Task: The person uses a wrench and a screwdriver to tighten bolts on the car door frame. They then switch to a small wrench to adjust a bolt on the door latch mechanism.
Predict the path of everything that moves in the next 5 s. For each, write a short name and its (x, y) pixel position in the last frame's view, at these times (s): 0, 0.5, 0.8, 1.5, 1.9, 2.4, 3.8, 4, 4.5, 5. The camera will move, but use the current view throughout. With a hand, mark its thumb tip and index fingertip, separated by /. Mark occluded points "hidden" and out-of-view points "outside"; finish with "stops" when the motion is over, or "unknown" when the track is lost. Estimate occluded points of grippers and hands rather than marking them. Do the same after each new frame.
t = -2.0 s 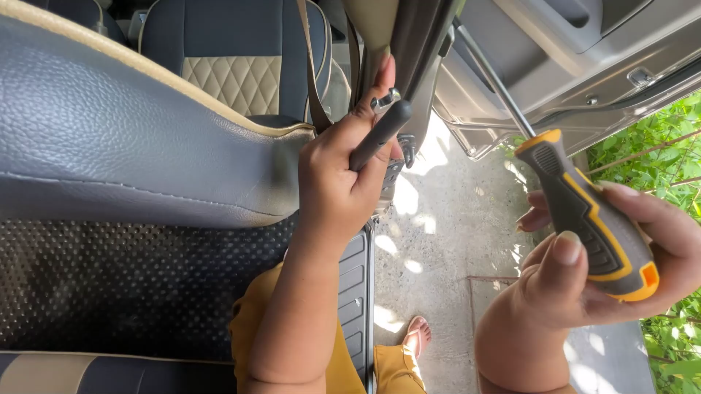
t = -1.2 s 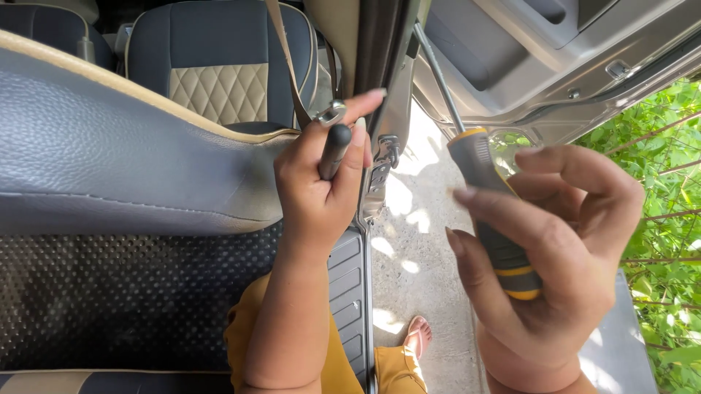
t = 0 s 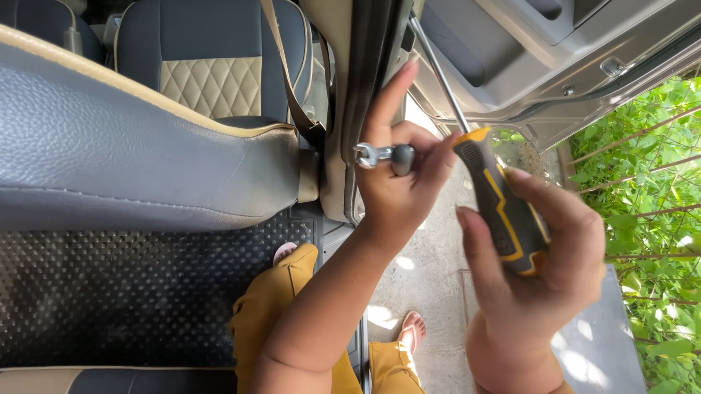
gray and yellow screwdriver: (478, 154) (505, 141) (492, 152) (500, 158) (517, 155) (510, 164) (518, 152) (504, 160) (531, 183) (468, 186)
bunch of silver wrench and black-handled red brush: (399, 159) (412, 145) (406, 152) (419, 160) (420, 162) (421, 164) (345, 168) (323, 171) (326, 162) (323, 159)
left hand: (459, 136)/(409, 71) (428, 125)/(394, 65) (421, 136)/(398, 76) (432, 143)/(396, 91) (433, 143)/(397, 92) (434, 146)/(400, 93) (380, 146)/(383, 132) (363, 132)/(350, 76) (368, 129)/(343, 62) (372, 130)/(342, 69)
right hand: (463, 210)/(527, 186) (520, 217)/(594, 190) (497, 214)/(512, 236) (533, 238)/(593, 204) (530, 208)/(552, 236) (516, 228)/(574, 239) (518, 227)/(572, 200) (495, 241)/(542, 200) (560, 253)/(589, 216) (481, 235)/(497, 205)

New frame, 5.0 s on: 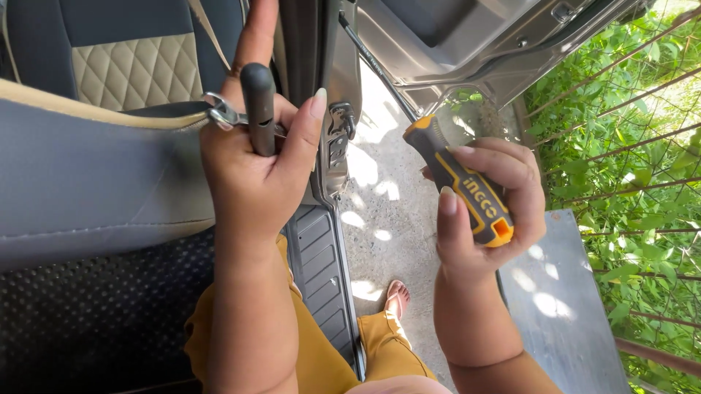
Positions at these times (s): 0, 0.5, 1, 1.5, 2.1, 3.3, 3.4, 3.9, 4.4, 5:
gray and yellow screwdriver: (428, 140) (419, 143) (411, 149) (412, 132) (415, 135) (433, 136) (436, 134) (421, 145) (435, 144) (453, 119)
bunch of silver wrench and black-handled red brush: (263, 131) (265, 148) (371, 134) (363, 116) (346, 130) (347, 139) stops
left hand: (315, 90)/(266, 17) (307, 108)/(280, 52) (400, 102)/(395, 81) (382, 91)/(388, 71) (377, 109)/(338, 42) (393, 117)/(347, 41) (390, 118)/(347, 43) (392, 119)/(347, 44) (387, 114)/(350, 44) (388, 116)/(338, 41)
right hand: (448, 191)/(461, 157) (417, 210)/(449, 163) (436, 193)/(394, 187) (415, 197)/(466, 166) (401, 211)/(455, 153) (448, 238)/(544, 178) (465, 206)/(506, 183) (436, 212)/(420, 220) (456, 203)/(483, 169) (527, 156)/(454, 150)

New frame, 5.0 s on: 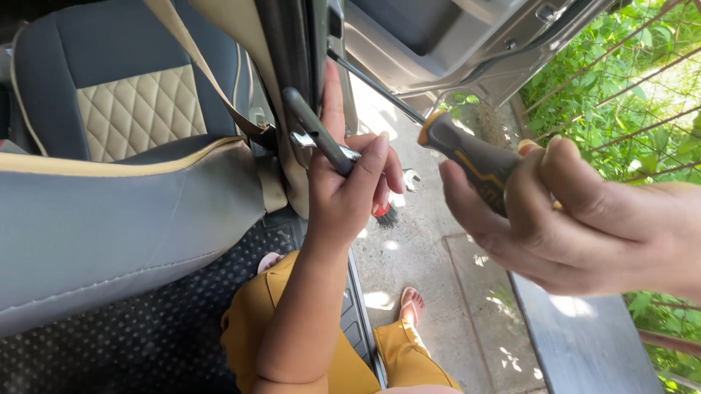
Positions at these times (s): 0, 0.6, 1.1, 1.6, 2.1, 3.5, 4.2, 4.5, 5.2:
gray and yellow screwdriver: (442, 136) (439, 156) (424, 164) (424, 162) (395, 186) (432, 160) (413, 178) (413, 175) (432, 175)
right hand: (517, 166)/(446, 165) (463, 207)/(468, 167) (442, 214)/(421, 199) (430, 234)/(478, 190) (411, 265)/(381, 242) (472, 229)/(496, 186) (421, 255)/(432, 197) (421, 247)/(444, 191) (461, 234)/(423, 216)

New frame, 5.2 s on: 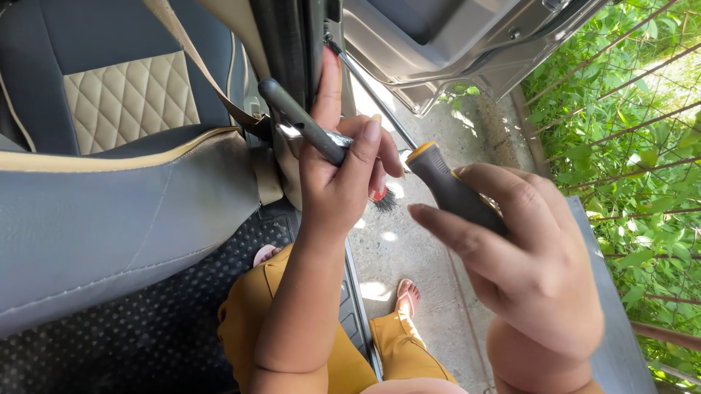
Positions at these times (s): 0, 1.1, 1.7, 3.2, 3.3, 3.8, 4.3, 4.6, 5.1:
gray and yellow screwdriver: (428, 164) (431, 138) (443, 135) (429, 132) (438, 126) (425, 129) (460, 147) (457, 136) (396, 126)
bunch of silver wrench and black-handled red brush: (334, 150) (334, 149) (334, 149) (316, 143) (318, 143) (316, 143) (301, 135) (304, 137) (269, 103)
left hand: (373, 121)/(330, 54) (375, 123)/(328, 52) (373, 120)/(324, 53) (370, 115)/(316, 48) (372, 118)/(317, 47) (373, 121)/(319, 47) (351, 118)/(318, 48) (356, 115)/(305, 50) (327, 90)/(323, 37)
right hand: (457, 227)/(419, 208) (447, 214)/(451, 174) (446, 233)/(527, 184) (469, 226)/(435, 202) (443, 236)/(471, 180) (418, 244)/(510, 165) (473, 234)/(417, 229) (454, 238)/(432, 202) (384, 183)/(379, 155)

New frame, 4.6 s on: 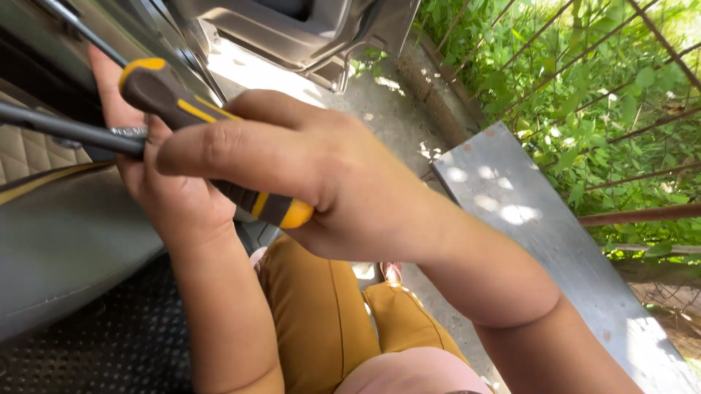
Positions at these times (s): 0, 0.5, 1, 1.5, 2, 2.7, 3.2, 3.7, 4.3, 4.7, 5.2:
gray and yellow screwdriver: (152, 86) (113, 97) (144, 65) (113, 55) (146, 120) (159, 127) (91, 130) (134, 110) (130, 97) (150, 102) (141, 118)
bunch of silver wrench and black-handled red brush: (123, 141) (58, 117) (78, 116) (88, 115) (52, 124) (64, 118) (23, 116) (37, 99) (36, 100) (56, 100) (46, 105)
left hand: (150, 103)/(95, 54) (120, 87)/(93, 34) (94, 87)/(81, 34) (176, 148)/(190, 105) (97, 89)/(149, 96) (88, 76)/(136, 98) (40, 79)/(100, 99) (59, 60)/(124, 77) (56, 64)/(110, 23) (76, 59)/(121, 73) (69, 77)/(132, 77)
right hand: (223, 187)/(164, 158) (152, 157)/(101, 130) (154, 146)/(170, 72) (165, 185)/(166, 113) (144, 221)/(164, 130) (199, 261)/(248, 153) (156, 215)/(151, 204) (177, 276)/(283, 216) (217, 231)/(291, 216) (222, 209)/(232, 148) (166, 230)/(188, 162)

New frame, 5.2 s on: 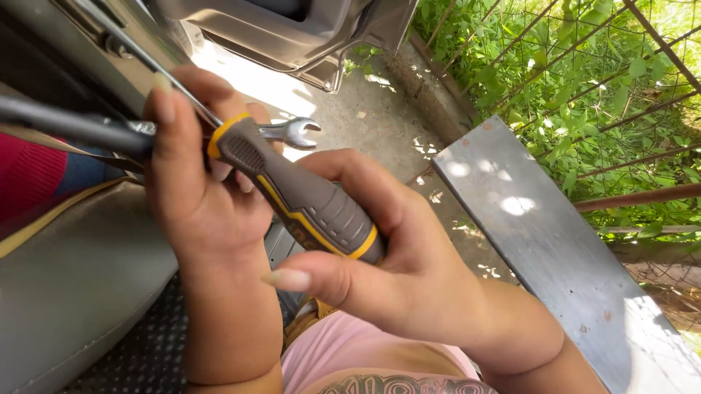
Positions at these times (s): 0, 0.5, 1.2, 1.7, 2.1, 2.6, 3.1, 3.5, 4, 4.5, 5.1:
gray and yellow screwdriver: (242, 146) (250, 112) (245, 133) (273, 103) (256, 127) (312, 166) (288, 168) (286, 148) (271, 172) (281, 157) (274, 157)
bunch of silver wrench and black-handled red brush: (137, 138) (141, 131) (135, 136) (149, 131) (158, 127) (234, 165) (210, 162) (196, 155) (179, 161) (191, 154) (183, 150)
left hand: (165, 103)/(224, 98) (194, 78)/(200, 93) (177, 80)/(196, 105) (183, 85)/(232, 93) (192, 74)/(218, 114) (264, 125)/(297, 143) (231, 123)/(272, 80) (227, 124)/(253, 105) (206, 122)/(235, 147) (231, 116)/(247, 137) (220, 113)/(239, 132)
right hand: (286, 275)/(282, 190) (315, 319)/(398, 113) (307, 287)/(388, 106) (400, 126)/(353, 161) (314, 249)/(335, 150) (359, 220)/(346, 167) (339, 214)/(321, 165) (371, 163)/(311, 177) (316, 273)/(344, 193) (318, 269)/(365, 182) (378, 180)/(322, 260)

